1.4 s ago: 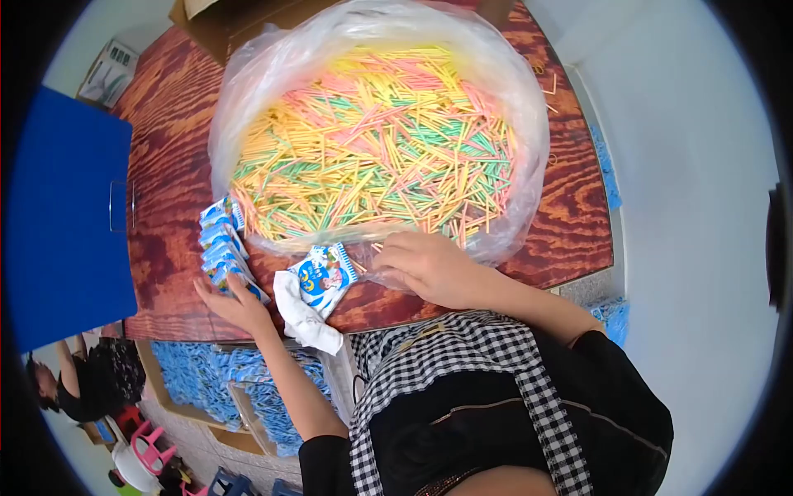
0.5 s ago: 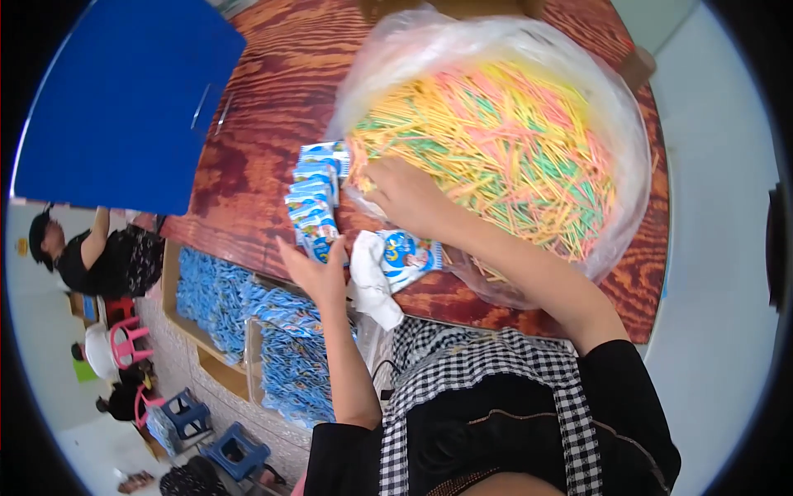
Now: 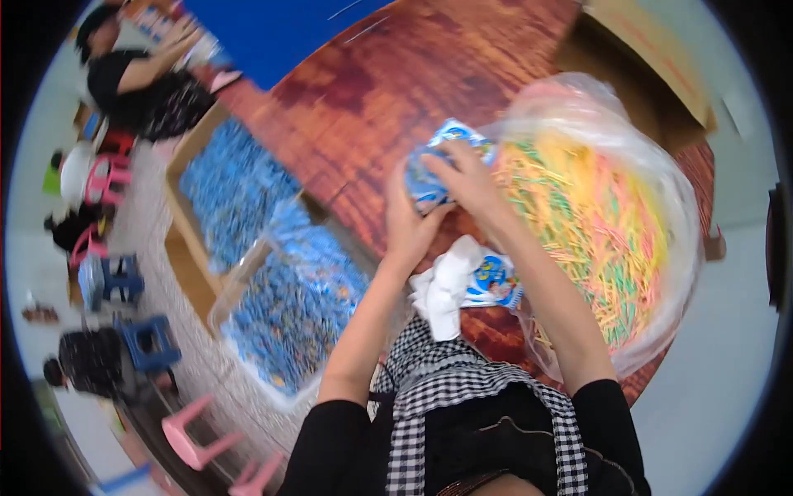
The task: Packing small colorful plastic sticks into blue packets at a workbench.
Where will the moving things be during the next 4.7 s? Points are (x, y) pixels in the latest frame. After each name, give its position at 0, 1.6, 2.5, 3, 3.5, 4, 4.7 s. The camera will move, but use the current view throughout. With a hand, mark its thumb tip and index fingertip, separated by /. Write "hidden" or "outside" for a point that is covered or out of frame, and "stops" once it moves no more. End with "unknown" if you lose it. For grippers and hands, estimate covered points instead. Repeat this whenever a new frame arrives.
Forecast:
stack of filled blue packets: (429, 175) (348, 283) (347, 293) hidden hidden hidden hidden
blue printed packet: (493, 278) (493, 278) (493, 278) (498, 273) (534, 327) (552, 311) (560, 317)
left hand: (450, 206)/(404, 160) (378, 316)/(339, 286) (376, 323)/(336, 292) (470, 283)/(474, 261) (529, 304)/(522, 306) (537, 297)/(535, 297) (546, 303)/(546, 306)
right hand: (424, 165)/(432, 154) (363, 309)/(380, 271) (384, 345)/(383, 334) (509, 277)/(524, 271) (554, 310)/(561, 310) (572, 305)/(576, 307) (581, 311)/(582, 311)

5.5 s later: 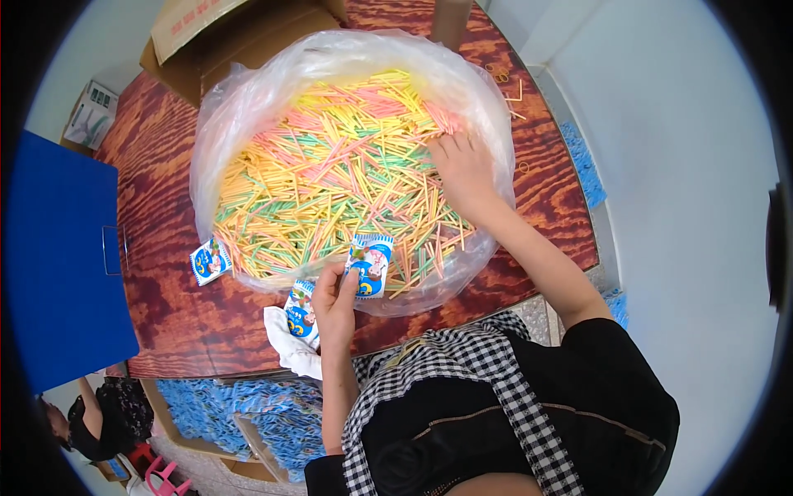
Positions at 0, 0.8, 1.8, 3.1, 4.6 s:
blue printed packet: (368, 265) (350, 258) (438, 274) (329, 267) (373, 275)
bunch of colorful plastic sticks: hidden (420, 148) hidden (399, 252) (414, 206)
left hand: (352, 272)/(355, 267) (338, 266)/(343, 256) (404, 277)/(405, 272) (324, 280)/(331, 273) (353, 285)/(356, 276)
right hand: (444, 169)/(436, 146) (410, 157)/(407, 159) (382, 244)/(369, 233) (385, 262)/(379, 263) (399, 202)/(388, 209)

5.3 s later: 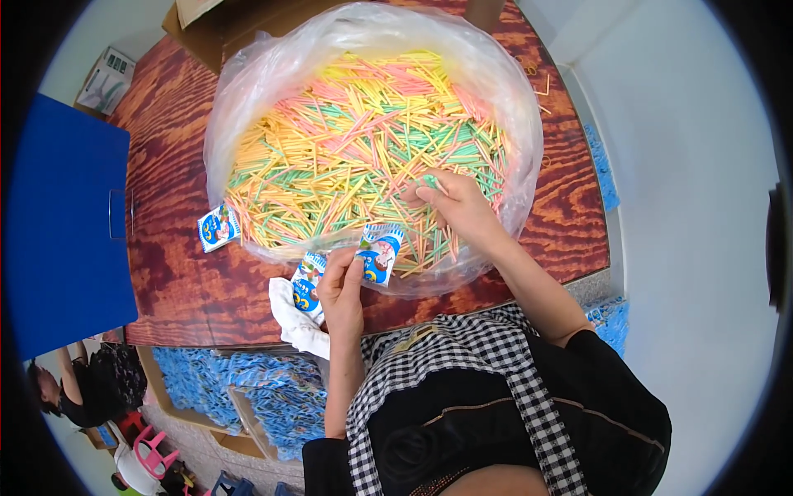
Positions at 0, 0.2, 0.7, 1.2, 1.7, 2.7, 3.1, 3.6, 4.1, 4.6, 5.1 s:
blue printed packet: (379, 253) (390, 251) (399, 250) (394, 253) (401, 251) (392, 259) (388, 252) (374, 261) (251, 277) (267, 242) (266, 249)
bunch of colorful plastic sticks: (432, 185) (437, 178) (419, 196) (429, 206) (427, 214) (414, 214) hidden hidden hidden hidden hidden
left hand: (358, 262)/(362, 253) (367, 258)/(371, 250) (378, 256)/(384, 247) (378, 256)/(384, 248) (379, 258)/(383, 249) (371, 264)/(374, 256) (368, 258)/(368, 248) (365, 266)/(359, 247) (252, 274)/(250, 265) (252, 240)/(238, 234) (220, 231)/(207, 206)
right hand: (419, 189)/(411, 192) (426, 167)/(408, 177) (421, 171)/(402, 189) (425, 187)/(407, 200) (412, 209)/(396, 211) (399, 213)/(380, 211) (395, 211)/(366, 199) (376, 258)/(369, 237) (361, 267)/(345, 243) (362, 279)/(357, 266) (369, 280)/(365, 270)

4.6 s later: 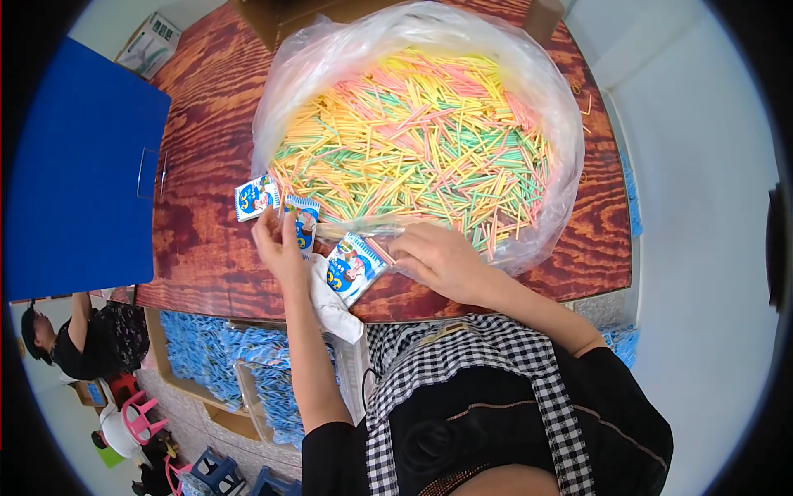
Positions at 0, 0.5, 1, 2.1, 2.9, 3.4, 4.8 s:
blue printed packet: (256, 197) (255, 200) (257, 210) (255, 217) stops
blue printed packet: (300, 223) (297, 230) (297, 230) (278, 235) stops
blue printed packet: (352, 268) (352, 268) (352, 268) (352, 268) (353, 268) (352, 270) (414, 244)
left hand: (286, 218)/(273, 210) (253, 206)/(243, 180) (263, 217)/(241, 201) (301, 280)/(280, 259) (359, 297)/(329, 278) (346, 295)/(321, 274) (398, 253)/(398, 255)
right hand: (399, 265)/(395, 252) (406, 268)/(402, 257) (380, 270)/(377, 255) (272, 220)/(265, 210) (361, 262)/(373, 249) (353, 257)/(361, 248) (499, 179)/(499, 173)

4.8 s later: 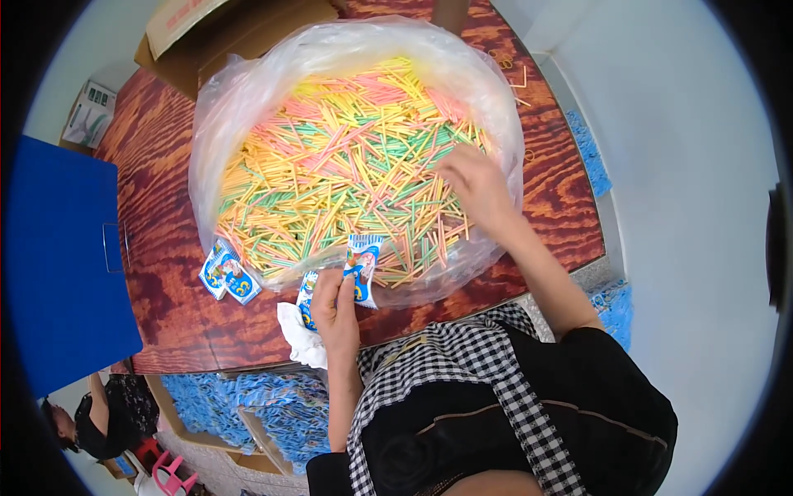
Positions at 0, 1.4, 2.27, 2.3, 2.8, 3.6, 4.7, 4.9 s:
blue printed packet: (362, 269) (348, 249) (368, 254) (366, 255) (365, 263) (329, 269) (382, 265) (384, 269)
bunch of colorful plastic sticks: hidden (439, 150) (409, 215) (406, 219) (397, 232) (400, 242) (391, 213) (385, 216)
left hand: (352, 279)/(353, 280) (341, 267)/(347, 261) (370, 259)/(382, 256) (368, 259)/(383, 256) (357, 272)/(368, 267) (327, 279)/(331, 272) (367, 271)/(372, 262) (372, 272)/(376, 263)
right hand: (438, 182)/(437, 176) (421, 160)/(417, 165) (394, 229)/(384, 223) (392, 231)/(383, 225) (391, 241)/(382, 239) (395, 248)/(383, 251) (388, 200)/(368, 207) (384, 202)/(364, 209)

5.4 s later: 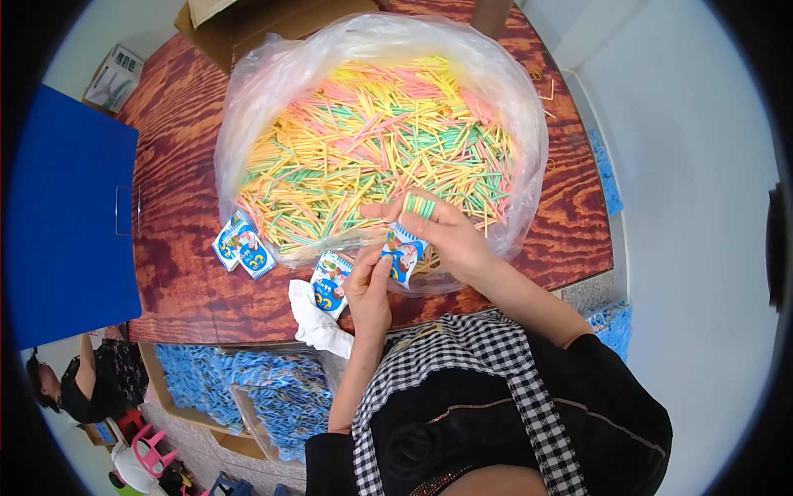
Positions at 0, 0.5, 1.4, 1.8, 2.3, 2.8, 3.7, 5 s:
blue printed packet: (403, 253) (389, 261) (357, 273) (256, 270) (249, 257) stops
blue printed packet: (330, 284) (330, 284) (330, 284) (330, 284) (332, 282) (322, 291) (348, 282) (348, 248)
left hand: (387, 260)/(392, 249) (376, 261)/(376, 247) (347, 273)/(350, 260) (237, 264)/(238, 260) (285, 288)/(267, 277) (310, 293)/(293, 277) (339, 286)/(340, 286) (337, 262)/(338, 254)
right hand: (408, 208)/(386, 204) (388, 247)/(370, 219) (382, 269)/(379, 265) (386, 258)/(377, 251) (337, 267)/(347, 254) (336, 275)/(338, 269) (357, 264)/(358, 256) (446, 189)/(438, 176)

